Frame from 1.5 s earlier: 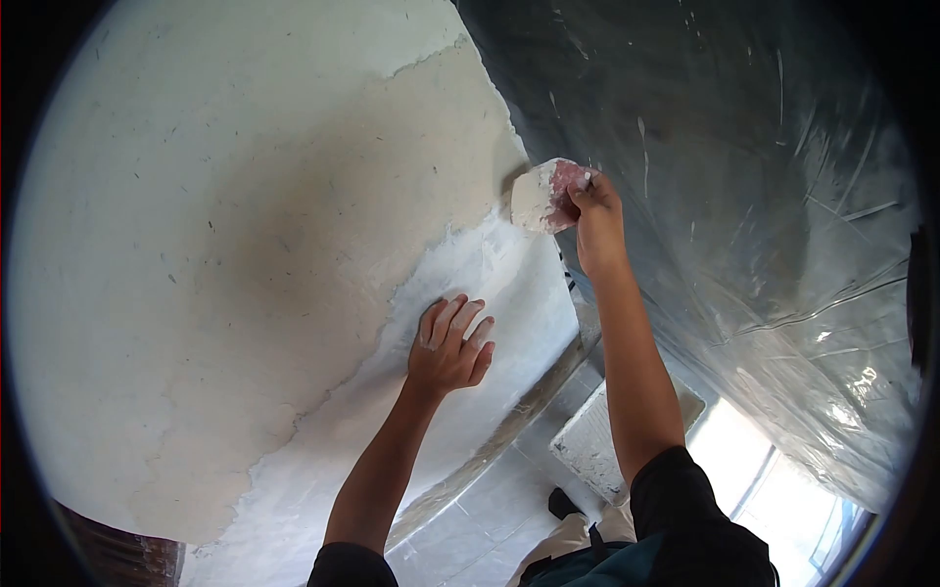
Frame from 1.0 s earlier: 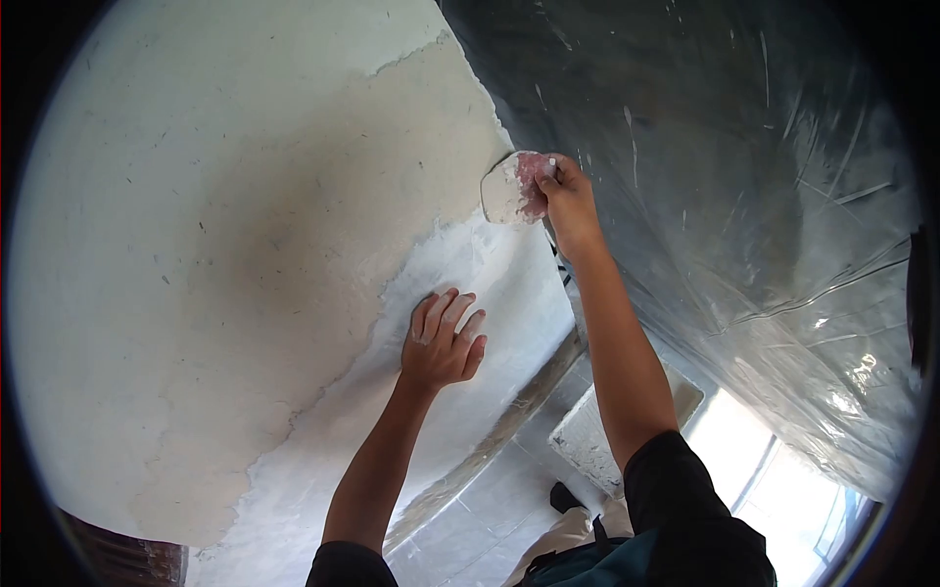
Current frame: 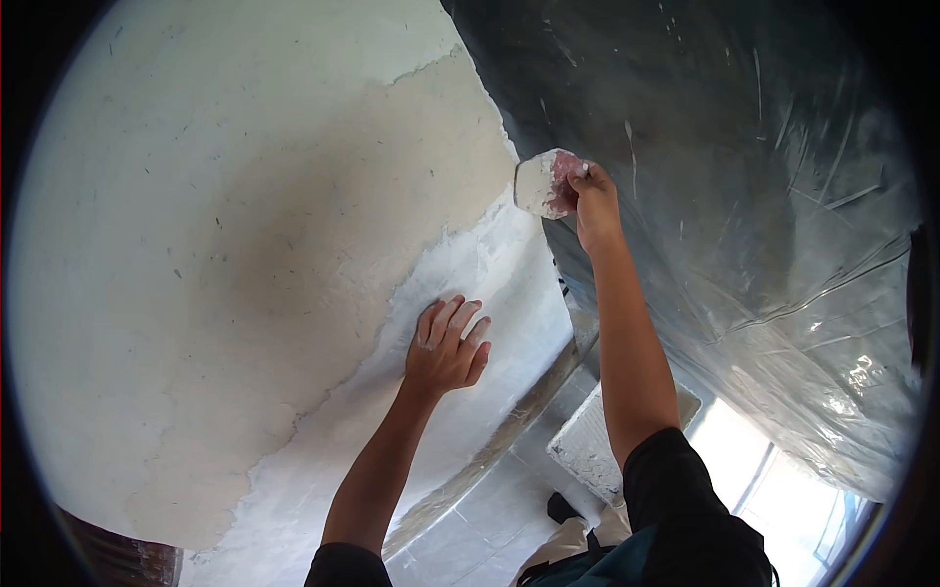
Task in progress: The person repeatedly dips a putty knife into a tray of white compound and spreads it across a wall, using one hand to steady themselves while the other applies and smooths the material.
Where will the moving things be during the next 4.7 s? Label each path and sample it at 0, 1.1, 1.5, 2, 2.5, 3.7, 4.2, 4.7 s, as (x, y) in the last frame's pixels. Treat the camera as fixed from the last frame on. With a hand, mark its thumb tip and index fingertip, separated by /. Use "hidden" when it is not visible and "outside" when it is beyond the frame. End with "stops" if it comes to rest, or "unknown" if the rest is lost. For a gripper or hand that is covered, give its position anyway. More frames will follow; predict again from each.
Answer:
red putty knife coated in white compound: (549, 183) (541, 190) (591, 266) (658, 386) (658, 460) (686, 465) (658, 409) (655, 407)
left hand: (483, 343)/(483, 320) (483, 341)/(485, 321) (515, 368)/(518, 348) (580, 436)/(583, 419) (608, 467)/(609, 444) (642, 483)/(632, 453) (635, 471)/(630, 449) (624, 473)/(619, 457)
right hand: (569, 172)/(562, 162) (556, 180)/(548, 171) (607, 260)/(606, 252) (671, 381)/(670, 377) (671, 458)/(671, 456) (696, 466)/(700, 464) (664, 400)/(666, 400) (659, 401)/(662, 401)

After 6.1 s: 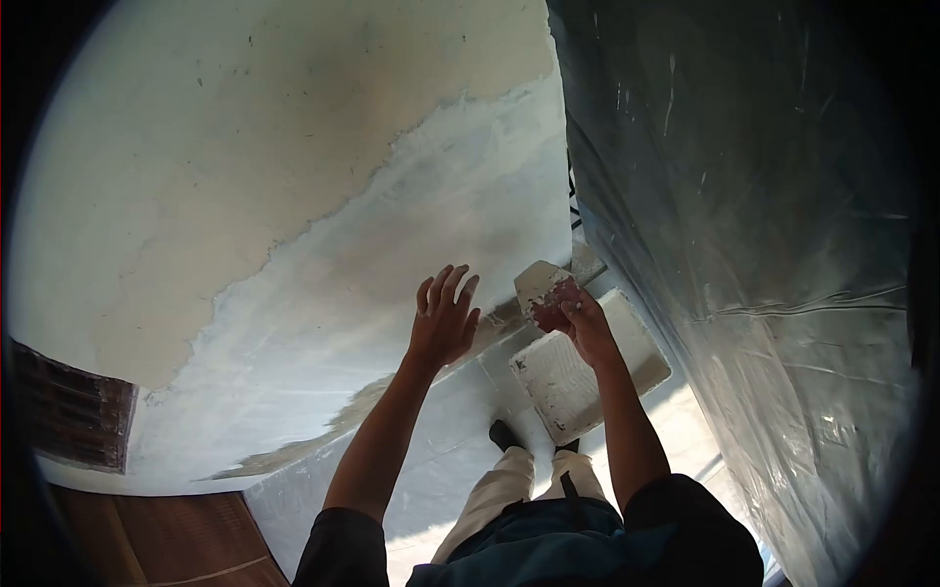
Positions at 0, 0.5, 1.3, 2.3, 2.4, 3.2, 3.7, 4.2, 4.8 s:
red putty knife coated in white compound: (546, 295) (490, 149) (455, 133) (513, 108) (497, 98) (466, 93) (525, 103) (504, 116) (508, 119)
left hand: (474, 312)/(475, 278) (418, 238)/(430, 210) (421, 254)/(424, 239) (438, 230)/(450, 213) (439, 232)/(452, 215) (445, 236)/(452, 216) stops
right hand: (563, 302)/(556, 289) (504, 186)/(504, 156) (445, 168)/(447, 135) (546, 104)/(539, 83) (527, 99)/(523, 70) (497, 83)/(479, 59) (543, 98)/(549, 77) (526, 114)/(530, 96) (525, 115)/(525, 96)

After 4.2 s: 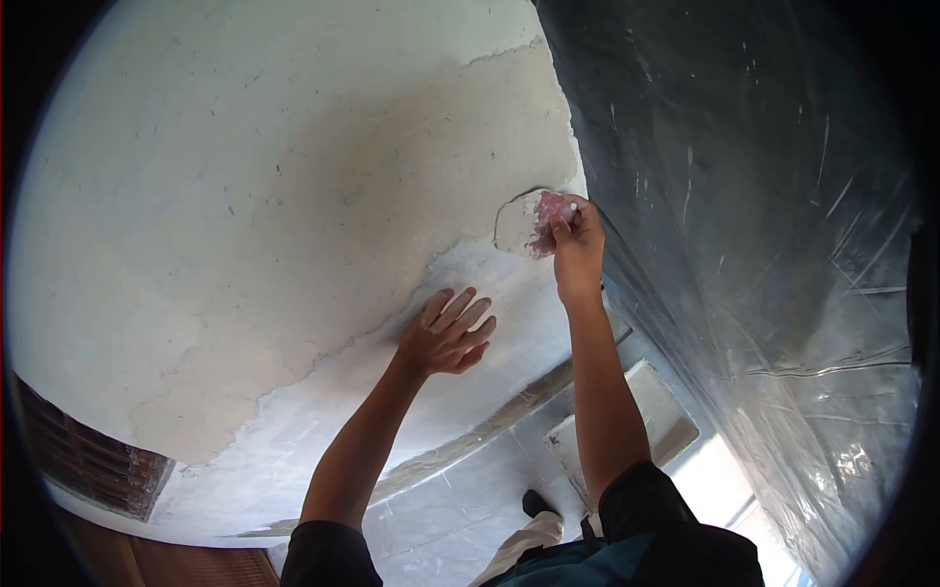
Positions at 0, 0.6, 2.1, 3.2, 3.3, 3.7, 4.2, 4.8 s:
red putty knife coated in white compound: (533, 223) (537, 226) (525, 215) (564, 222) (522, 219) (526, 192) (562, 122) (565, 140)
right hand: (554, 220)/(557, 200) (554, 222)/(552, 201) (551, 214)/(549, 198) (584, 216)/(587, 200) (551, 214)/(548, 199) (547, 189)/(547, 177) (580, 110)/(575, 92) (589, 129)/(590, 115)

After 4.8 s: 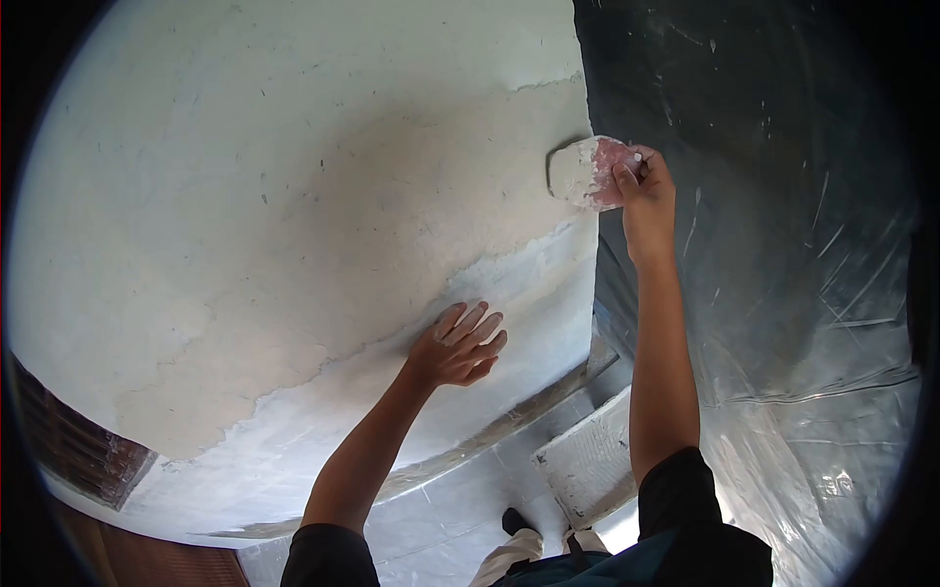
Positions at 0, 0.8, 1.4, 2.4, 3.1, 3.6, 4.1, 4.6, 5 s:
red putty knife coated in white compound: (590, 173) (594, 187) (539, 212) (615, 177) (614, 311) (635, 420) (642, 447) stops
left hand: (491, 354)/(501, 336) (492, 355)/(500, 335) (492, 357)/(501, 337) (491, 356)/(498, 336) (524, 361)/(536, 347) (563, 443)/(574, 427) (573, 480)/(581, 462) (584, 485)/(590, 465) (580, 487)/(587, 468)
right hand: (614, 165)/(616, 152) (615, 179)/(616, 166) (562, 206)/(564, 191) (633, 174)/(630, 162) (635, 309)/(634, 303) (647, 417)/(646, 417) (654, 443)/(656, 441) (648, 440)/(652, 437) (645, 435)/(650, 435)

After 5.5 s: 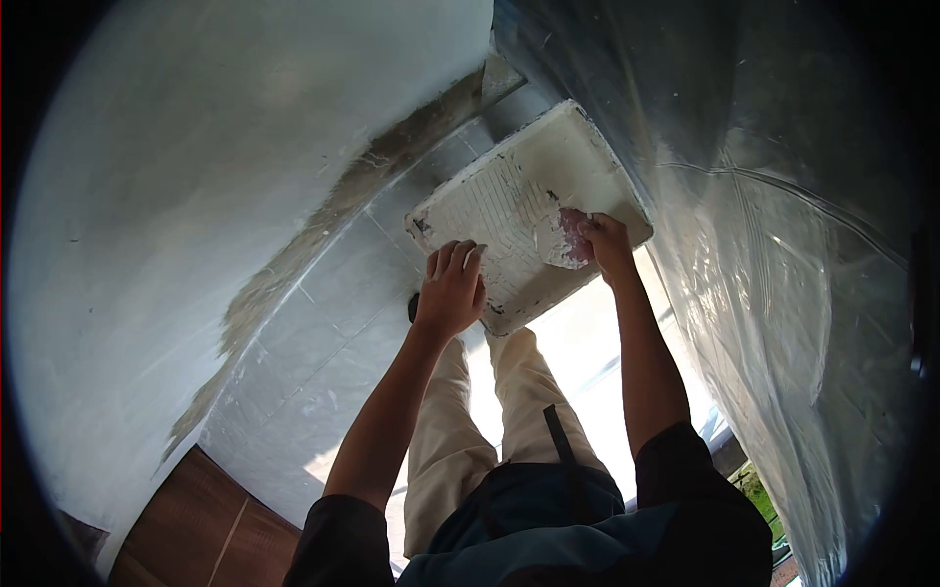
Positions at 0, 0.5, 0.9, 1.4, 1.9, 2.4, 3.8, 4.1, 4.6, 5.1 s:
red putty knife coated in white compound: (564, 238) (504, 148) outside hidden hidden hidden hidden hidden hidden hidden
left hand: (477, 280)/(482, 247) (354, 203)/(335, 155) (130, 167)/(92, 90) unknown
right hand: (578, 226)/(580, 233) (541, 150)/(529, 130) outside unknown

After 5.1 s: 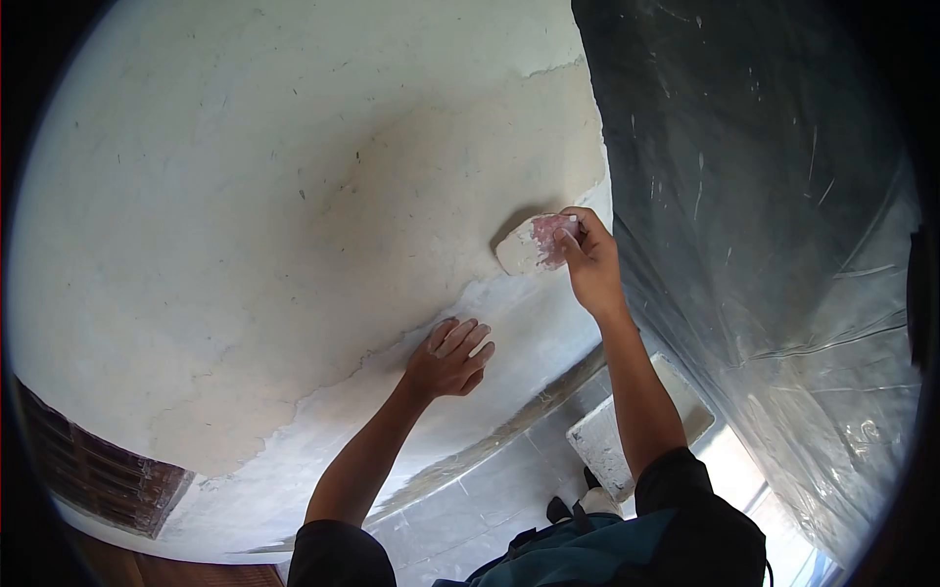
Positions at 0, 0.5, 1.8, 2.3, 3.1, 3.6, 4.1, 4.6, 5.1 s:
red putty knife coated in white compound: (536, 244) (553, 225) (543, 239) (553, 228) (512, 263) (550, 237) (505, 252) (531, 250) (549, 240)
right hand: (558, 231)/(557, 218) (570, 215)/(570, 201) (562, 224)/(559, 213) (571, 216)/(570, 205) (531, 255)/(531, 242) (567, 226)/(568, 214) (530, 241)/(528, 228) (550, 240)/(550, 228) (569, 230)/(565, 221)

